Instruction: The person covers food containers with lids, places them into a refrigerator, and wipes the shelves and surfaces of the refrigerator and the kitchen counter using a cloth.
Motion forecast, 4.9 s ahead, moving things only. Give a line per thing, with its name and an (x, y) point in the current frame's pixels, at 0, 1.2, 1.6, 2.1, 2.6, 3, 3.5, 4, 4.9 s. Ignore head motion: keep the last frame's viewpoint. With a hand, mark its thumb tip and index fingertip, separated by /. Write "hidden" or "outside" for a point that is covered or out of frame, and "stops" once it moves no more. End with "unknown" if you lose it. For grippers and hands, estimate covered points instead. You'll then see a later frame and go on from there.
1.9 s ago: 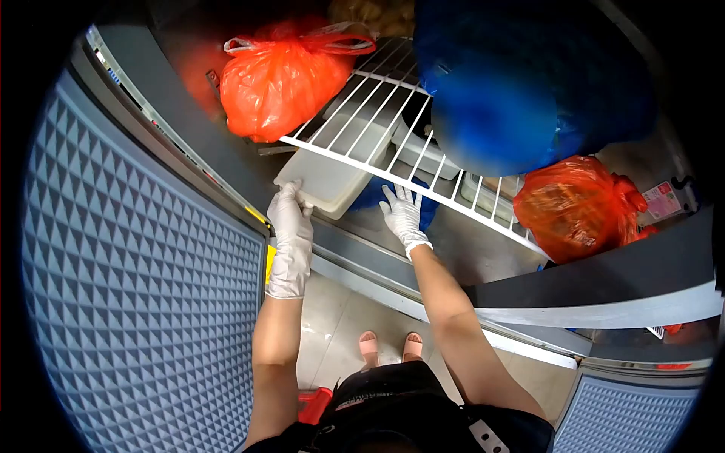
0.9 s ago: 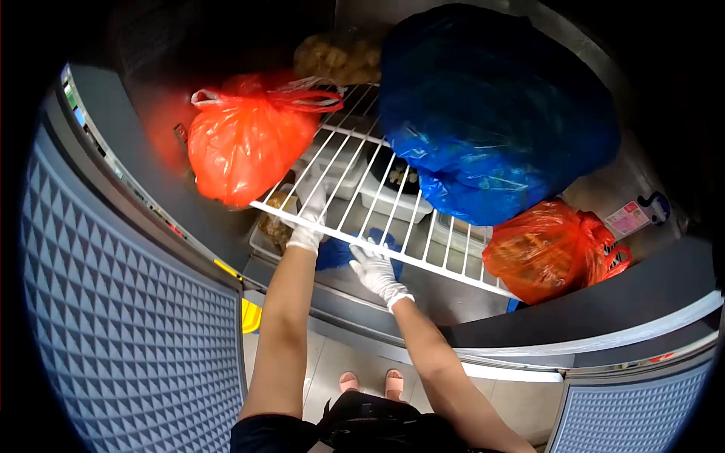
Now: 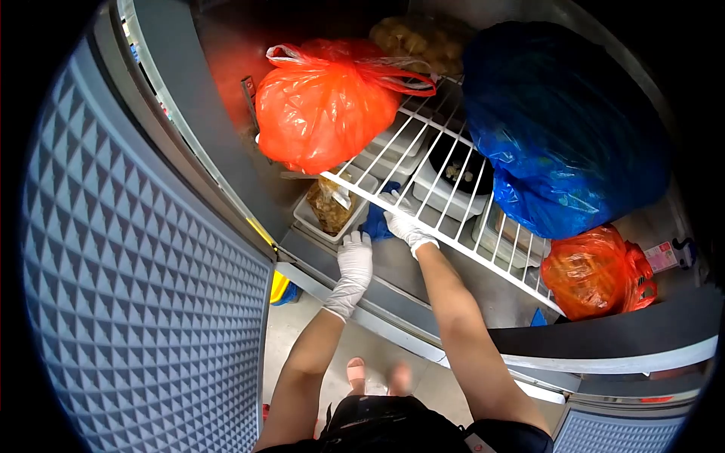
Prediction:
white tub with bagged food: (333, 204) (333, 204) (330, 207) (325, 209) (312, 276) (292, 308) (289, 316) (291, 318) (286, 307)
blue cloth: (382, 213) (401, 234) (389, 239) (391, 232) (369, 203) (337, 208) (340, 214) (331, 220) (354, 219)
left hand: (363, 245)/(362, 236) (390, 256)/(382, 254) (312, 217)/(304, 219) (303, 230)/(299, 220) (282, 320)/(273, 296) (267, 355)/(254, 334) (261, 355)/(251, 337) (258, 356)/(253, 340) (258, 348)/(246, 327)
right hand: (385, 212)/(381, 197) (405, 217)/(412, 214) (389, 227)/(392, 215) (383, 222)/(396, 203) (340, 184)/(338, 169) (322, 220)/(306, 213) (331, 226)/(328, 232) (314, 250)/(305, 247) (338, 221)/(336, 208)

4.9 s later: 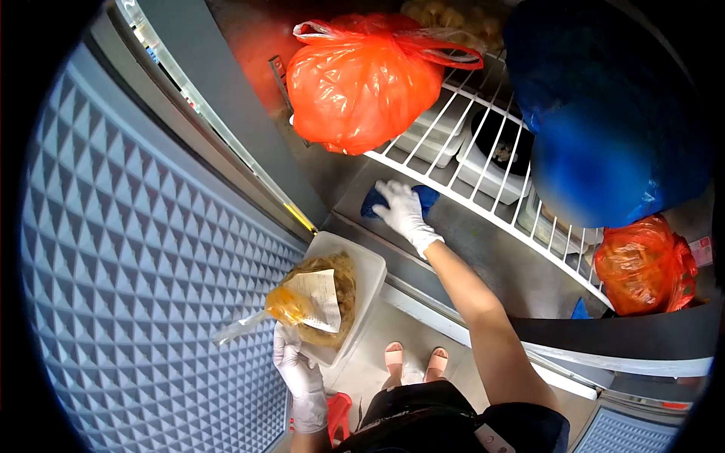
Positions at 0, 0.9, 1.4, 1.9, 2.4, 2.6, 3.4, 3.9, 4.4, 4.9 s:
white tub with bagged food: (327, 298) (350, 192) (357, 175) (357, 173) (363, 176) (376, 175) (381, 182) stops
blue cloth: (397, 202) (406, 229) (399, 222) (384, 215) (436, 186) (488, 213) (559, 303) (572, 313) (580, 321) (613, 342)
blue cloth: (580, 309) (580, 309) (580, 309) (580, 309) (580, 309) (580, 309) (580, 309) (580, 309) (580, 309) (575, 330)
left hand: (296, 340)/(284, 318) (316, 222)/(314, 203) (323, 197)/(322, 187) (325, 192)/(324, 180) (332, 198)/(329, 183) (343, 197)/(339, 190) (355, 219)/(351, 215) (495, 393)/(505, 381) (561, 361)/(570, 346) (573, 350)/(579, 338)
right hand: (380, 204)/(378, 191) (371, 224)/(371, 205) (354, 228)/(346, 217) (352, 229)/(346, 218) (413, 183)/(421, 167) (473, 218)/(486, 205) (523, 260)/(547, 261) (561, 376)/(563, 378) (555, 310)/(552, 293) (606, 358)/(608, 353)

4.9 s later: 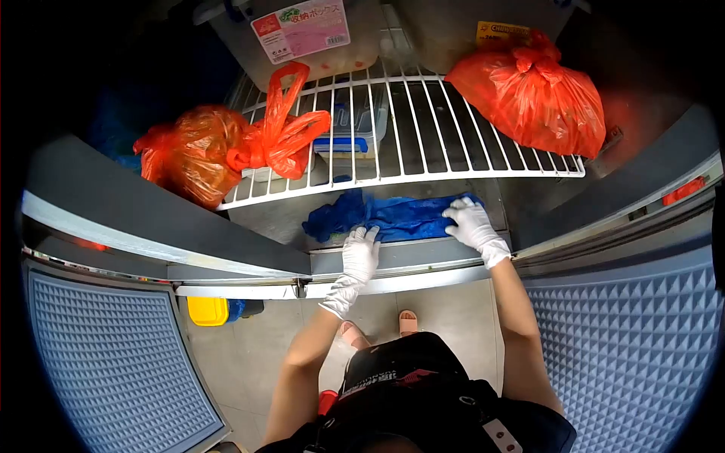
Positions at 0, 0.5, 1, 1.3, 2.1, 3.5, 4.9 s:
blue cloth: (334, 216) (334, 216) (334, 200) (348, 200) (270, 237) (228, 208) (206, 209)
blue cloth: (417, 217) (403, 190) (441, 210) (407, 213) (394, 200) (382, 216) (382, 216)
left hand: (378, 245)/(375, 229) (377, 183)/(377, 165) (361, 212)/(334, 191) (365, 223)/(360, 201) (283, 316)/(271, 303) (221, 195)/(208, 190) (209, 201)/(200, 191)
right hand: (451, 225)/(448, 217) (437, 184)/(440, 165) (462, 213)/(469, 189) (409, 206)/(422, 182) (287, 231)/(278, 214) (341, 263)/(341, 265) (210, 164)/(219, 165)

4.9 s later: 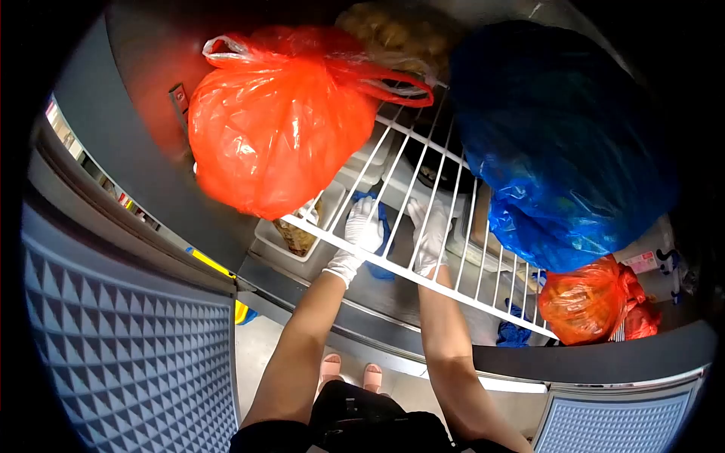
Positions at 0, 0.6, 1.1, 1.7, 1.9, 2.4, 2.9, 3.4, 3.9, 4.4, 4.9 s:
blue cloth: (373, 232) hidden hidden (478, 311) (481, 317) (508, 297) (541, 330) (547, 327) (556, 330) (553, 344) (559, 348)
blue cloth: (513, 330) (513, 330) (513, 330) (513, 330) (513, 330) (513, 330) (513, 330) (513, 330) (523, 340) (525, 345) (537, 341)
right hand: (438, 200)/(429, 201) (443, 197)/(432, 192) (423, 209)/(415, 205) (502, 396)/(489, 402) (506, 350)/(505, 340) (474, 309)/(485, 289) (533, 324)/(532, 315) (538, 329)/(542, 313) (552, 323)/(549, 316) (548, 347)/(556, 339) (532, 351)/(544, 340)

